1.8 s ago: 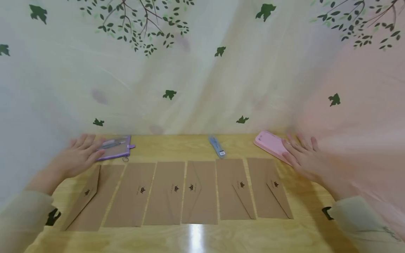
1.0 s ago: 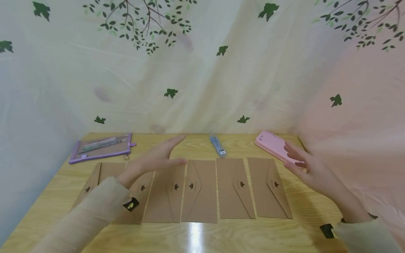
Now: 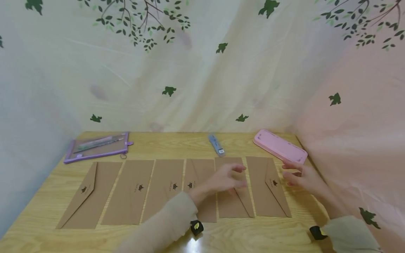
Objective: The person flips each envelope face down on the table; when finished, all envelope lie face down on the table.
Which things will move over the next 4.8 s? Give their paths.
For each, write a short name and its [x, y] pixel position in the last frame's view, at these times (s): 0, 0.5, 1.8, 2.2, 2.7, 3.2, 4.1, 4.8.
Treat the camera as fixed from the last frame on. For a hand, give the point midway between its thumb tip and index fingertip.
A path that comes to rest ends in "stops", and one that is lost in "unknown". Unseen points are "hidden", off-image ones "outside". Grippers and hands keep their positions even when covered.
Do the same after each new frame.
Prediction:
left hand: [247, 175] [252, 174] [259, 182] [260, 184] [261, 184] [261, 187] stops

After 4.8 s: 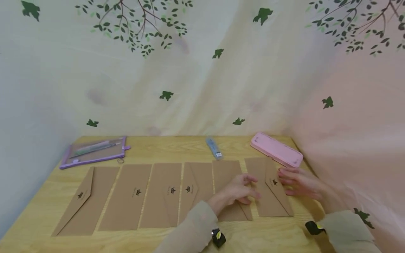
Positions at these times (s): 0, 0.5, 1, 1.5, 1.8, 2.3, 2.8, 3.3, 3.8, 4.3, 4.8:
brown paper envelope: [269, 186] [269, 186] [271, 185] [272, 184] [271, 184] [270, 181] [270, 182] [270, 181] [269, 181] [265, 182] [261, 182]
left hand: [261, 189] [260, 189] [261, 189] [265, 189] [265, 190] [266, 190] [269, 188] [270, 183] [268, 179] [265, 177] [260, 176]
right hand: [281, 171] [282, 170] [279, 168] [281, 167] [279, 167] [279, 167] [277, 167] [274, 167] [271, 170] [267, 171] [266, 171]

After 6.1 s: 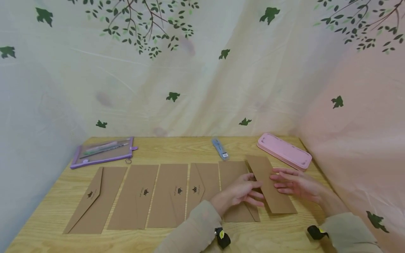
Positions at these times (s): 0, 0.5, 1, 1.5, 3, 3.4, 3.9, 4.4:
left hand: [262, 180] [262, 180] [263, 179] [263, 179] [227, 176] [228, 177] stops
right hand: [277, 173] [282, 176] [287, 176] [285, 176] [253, 173] stops

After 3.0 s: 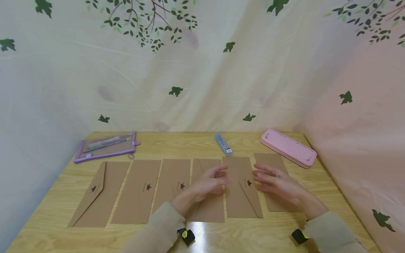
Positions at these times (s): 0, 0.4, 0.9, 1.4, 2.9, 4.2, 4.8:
left hand: [230, 173] [231, 174] [232, 174] [233, 175] [233, 175] [235, 178] [237, 178]

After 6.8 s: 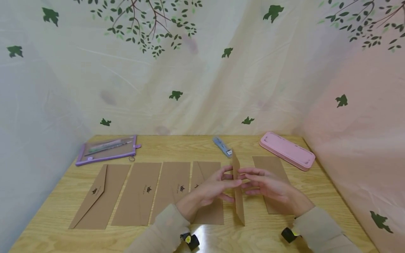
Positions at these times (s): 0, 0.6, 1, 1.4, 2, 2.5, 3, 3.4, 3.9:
left hand: [239, 173] [228, 178] [226, 183] [229, 186] stops

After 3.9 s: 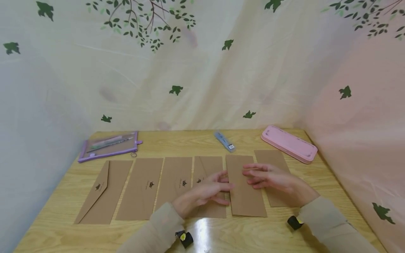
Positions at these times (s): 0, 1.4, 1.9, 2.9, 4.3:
left hand: [232, 179] [210, 159] [195, 164] [195, 171] [197, 172]
right hand: [248, 170] [235, 166] [227, 172] stops

